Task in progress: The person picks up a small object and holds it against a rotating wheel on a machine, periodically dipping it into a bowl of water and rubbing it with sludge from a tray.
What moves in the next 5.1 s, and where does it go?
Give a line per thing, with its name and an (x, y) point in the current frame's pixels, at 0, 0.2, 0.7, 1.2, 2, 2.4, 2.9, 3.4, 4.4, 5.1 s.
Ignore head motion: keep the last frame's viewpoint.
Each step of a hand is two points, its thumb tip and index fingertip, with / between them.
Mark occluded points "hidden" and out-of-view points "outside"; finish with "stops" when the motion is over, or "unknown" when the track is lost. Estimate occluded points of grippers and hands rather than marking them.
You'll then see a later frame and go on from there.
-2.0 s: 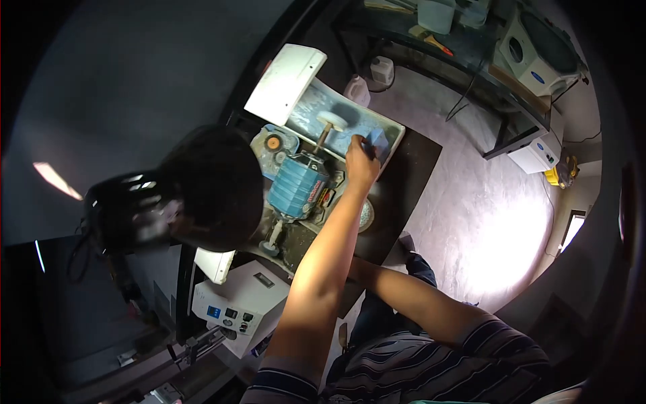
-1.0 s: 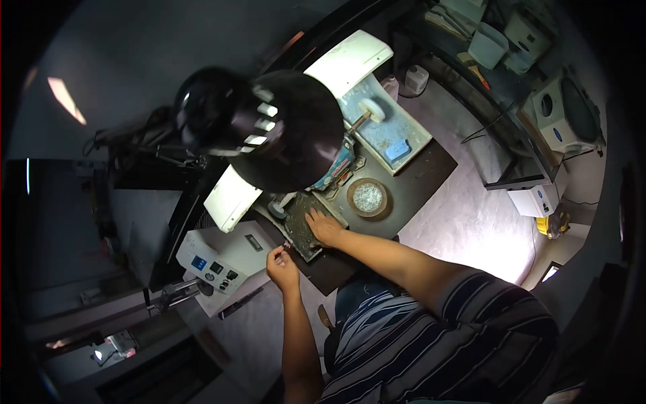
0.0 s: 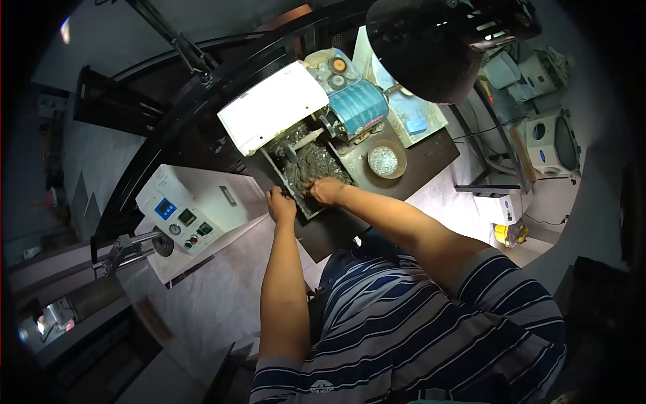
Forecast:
small pink partial denture: (282, 192) (283, 197) (274, 205) (280, 209) (296, 184) (304, 183) (305, 180) (300, 180) (295, 168) (295, 168)
left hand: (287, 196)/(281, 189) (284, 199)/(279, 195) (267, 206)/(262, 208) (271, 212)/(266, 213) (290, 186)/(290, 185) (305, 184)/(300, 178) (303, 175)/(304, 175) (294, 175)/(293, 173) (292, 170)/(290, 168) (292, 166)/(291, 164)
right hand: (315, 195)/(312, 191) (321, 186)/(322, 183) (318, 188)/(315, 178) (316, 203)/(324, 194) (321, 184)/(320, 175) (316, 181)/(315, 170) (319, 178)/(316, 163) (311, 176)/(307, 165) (309, 164)/(304, 154) (308, 165)/(304, 160)

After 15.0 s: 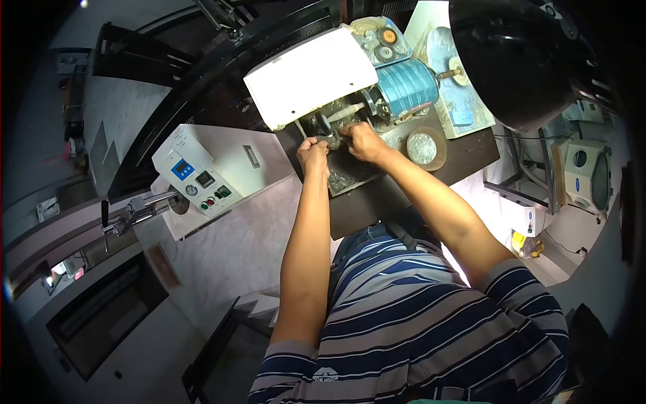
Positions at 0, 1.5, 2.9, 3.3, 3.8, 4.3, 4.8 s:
small pink partial denture: (332, 141) (343, 151) (330, 141) (325, 147) (322, 147) (330, 141) (330, 140)
left hand: (326, 139)/(321, 139) (329, 159)/(323, 154) (325, 142)/(320, 141) (319, 151)/(314, 151) (318, 154)/(314, 153) (326, 143)/(322, 142) (324, 140)/(319, 140)
right hand: (352, 140)/(341, 129) (372, 156)/(355, 134) (348, 140)/(340, 128) (347, 149)/(340, 128) (360, 170)/(348, 162) (347, 146)/(341, 132) (345, 140)/(338, 130)

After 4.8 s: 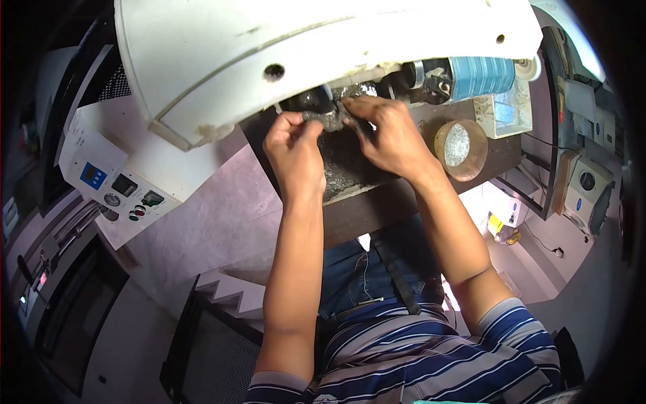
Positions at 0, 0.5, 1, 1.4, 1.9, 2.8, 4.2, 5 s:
small pink partial denture: (328, 120) (323, 129) (347, 163) (345, 163) (340, 164) (327, 118) stops
left hand: (315, 118)/(308, 118) (313, 136)/(306, 137) (323, 178)/(308, 176) (325, 177)/(307, 175) (323, 175)/(305, 174) (315, 111)/(308, 112) stops
right hand: (357, 124)/(347, 104) (360, 144)/(356, 110) (334, 173)/(314, 124) (351, 175)/(347, 169) (378, 175)/(362, 154) (353, 115)/(345, 95) stops

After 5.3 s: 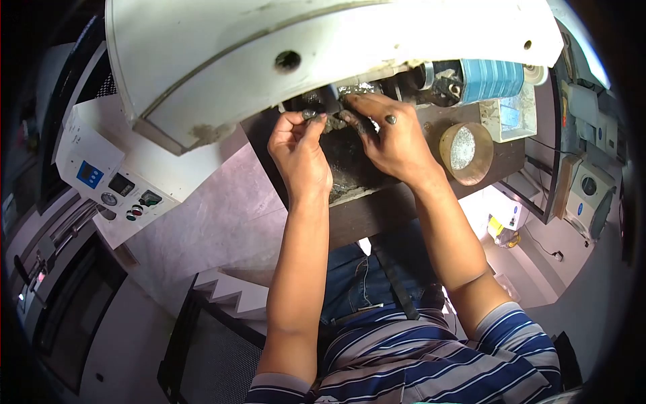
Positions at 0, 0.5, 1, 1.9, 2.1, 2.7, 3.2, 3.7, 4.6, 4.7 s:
small pink partial denture: (332, 121) (337, 135) (334, 133) (334, 117) (335, 122) (331, 121) (332, 144) (331, 133) (332, 118) (332, 120)
left hand: (322, 116)/(310, 116) (325, 142)/(317, 146) (323, 142)/(318, 146) (322, 114)/(313, 114) (323, 118)/(314, 118) (322, 118)/(314, 120) (319, 152)/(312, 155) (328, 139)/(323, 139) (322, 118)/(310, 117) (322, 118)/(311, 117)
right hand: (358, 121)/(351, 100) (367, 141)/(370, 89) (377, 168)/(362, 149) (360, 118)/(352, 100) (360, 119)/(354, 106) (357, 128)/(351, 107) (348, 157)/(334, 129) (385, 166)/(370, 129) (361, 121)/(352, 103) (361, 122)/(353, 102)

